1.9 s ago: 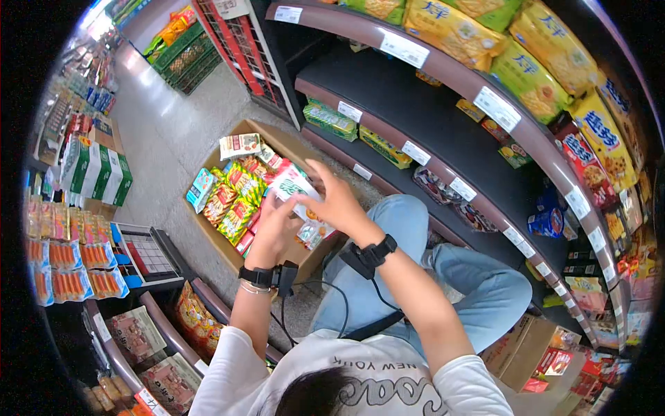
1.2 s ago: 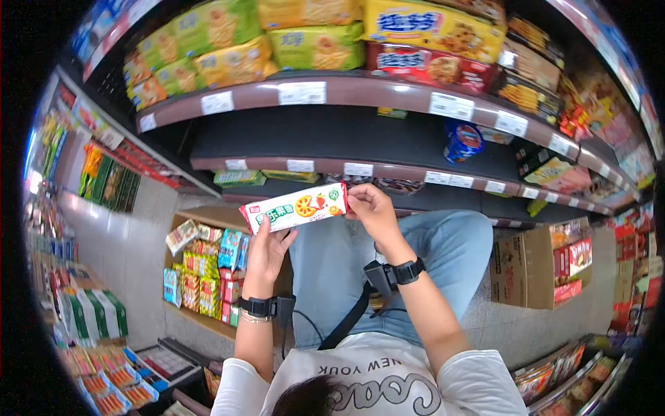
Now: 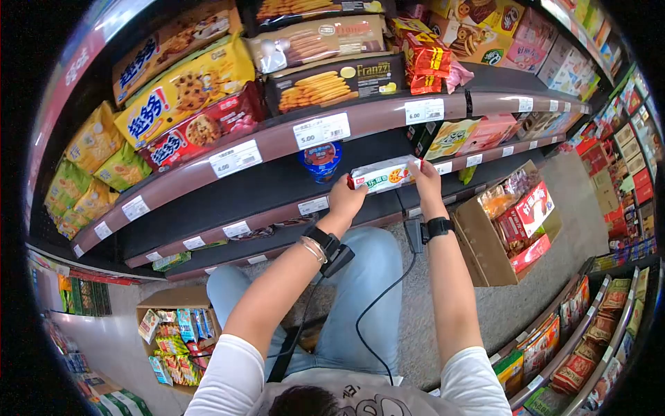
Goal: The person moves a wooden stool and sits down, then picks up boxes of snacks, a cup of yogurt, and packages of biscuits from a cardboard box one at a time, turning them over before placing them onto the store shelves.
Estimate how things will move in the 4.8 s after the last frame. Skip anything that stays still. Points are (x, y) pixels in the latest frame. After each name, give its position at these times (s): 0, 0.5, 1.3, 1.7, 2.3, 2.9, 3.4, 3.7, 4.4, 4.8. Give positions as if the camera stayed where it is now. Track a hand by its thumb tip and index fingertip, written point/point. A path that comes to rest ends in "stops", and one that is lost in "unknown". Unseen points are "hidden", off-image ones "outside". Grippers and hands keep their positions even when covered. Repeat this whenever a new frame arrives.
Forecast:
white biscuit pack with red ends: (386, 175) (377, 155) (371, 144) (367, 138) stops
left hand: (364, 186)/(352, 178) (365, 168)/(352, 157) (365, 153)/(363, 140) (366, 164)/(360, 152) (183, 256)/(182, 246) (168, 351)/(168, 347) (203, 347)/(207, 346) (217, 344)/(222, 343) (223, 337)/(227, 338) (216, 335)/(220, 337)
right hand: (412, 161)/(412, 160) (393, 147)/(409, 144) (384, 138)/(394, 127) (384, 153)/(386, 149) (230, 258)/(227, 252) (170, 344)/(168, 340) (186, 334)/(188, 331) (192, 328)/(194, 324) (209, 324)/(212, 318) (211, 322)/(214, 317)

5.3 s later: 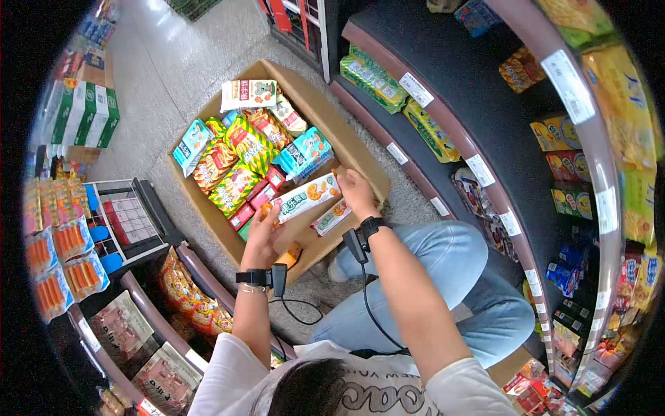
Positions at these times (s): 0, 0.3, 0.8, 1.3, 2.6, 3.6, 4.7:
white biscuit pack with orange ends: (306, 197) (307, 202) (432, 233) (541, 313) (563, 297) stops
left hand: (276, 206)/(275, 204) (269, 213)/(272, 208) (388, 233)/(384, 225) (534, 309)/(533, 300) (559, 307)/(563, 289) (541, 284)/(540, 278) (313, 210)/(315, 214)
right hand: (339, 176)/(347, 171) (340, 184)/(338, 186) (477, 240)/(482, 225) (549, 324)/(552, 319) (563, 304)/(564, 301) (549, 314)/(551, 311) (332, 193)/(334, 192)

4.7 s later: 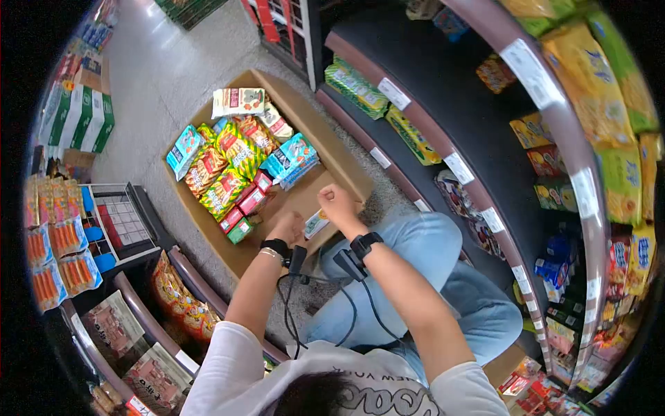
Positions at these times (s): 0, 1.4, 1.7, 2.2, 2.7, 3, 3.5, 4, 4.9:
white biscuit pack with red ends: (316, 223) (320, 199) (307, 197) (295, 182) (437, 243) (519, 301) (544, 329) (553, 310) (549, 304)
left hand: (301, 213)/(303, 217) (310, 203)/(309, 206) (292, 203)/(295, 204) (266, 198)/(265, 191) (392, 238)/(388, 218) (495, 296)/(501, 276) (533, 320)/(543, 305) (550, 320)/(556, 305) (532, 284)/(532, 278)
right hand: (318, 195)/(321, 194) (329, 195)/(336, 195) (329, 193)/(337, 192) (335, 166)/(332, 160) (491, 257)/(486, 249) (536, 322)/(538, 311) (548, 346)/(549, 343) (554, 316)/(554, 312) (535, 317)/(535, 311)

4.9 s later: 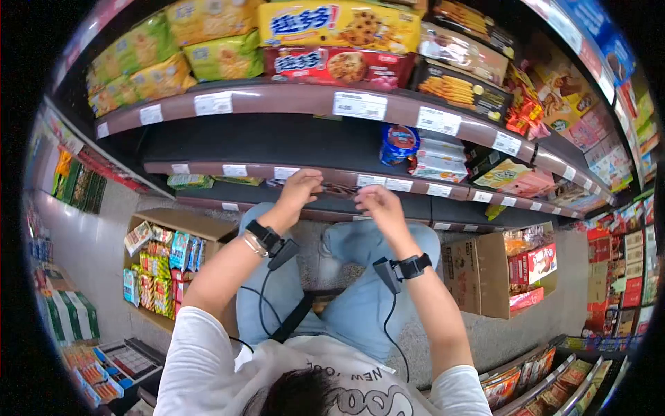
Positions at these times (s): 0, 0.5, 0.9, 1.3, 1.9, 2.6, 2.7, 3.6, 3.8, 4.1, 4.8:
green cartoon snack box: (186, 315) (186, 315) (186, 315) (186, 315) (195, 318) (192, 310) (192, 310) (168, 274) (155, 266) (149, 245) (256, 170)
left hand: (318, 179)/(321, 175) (189, 255)/(193, 250) (186, 288)/(190, 287) (183, 309)/(187, 309) (188, 314)/(200, 317) (195, 307)/(190, 313) (197, 307)/(190, 313) (172, 283)/(164, 275) (152, 269)/(146, 261) (147, 258)/(143, 250) (241, 186)/(235, 168)
right hand: (364, 196)/(360, 193) (194, 227)/(194, 225) (174, 256)/(176, 256) (190, 263)/(192, 262) (194, 269)/(196, 267) (192, 273)/(194, 271) (186, 275)/(188, 273) (175, 274)/(168, 256) (166, 270)/(160, 249) (152, 249)/(155, 234) (265, 184)/(276, 159)

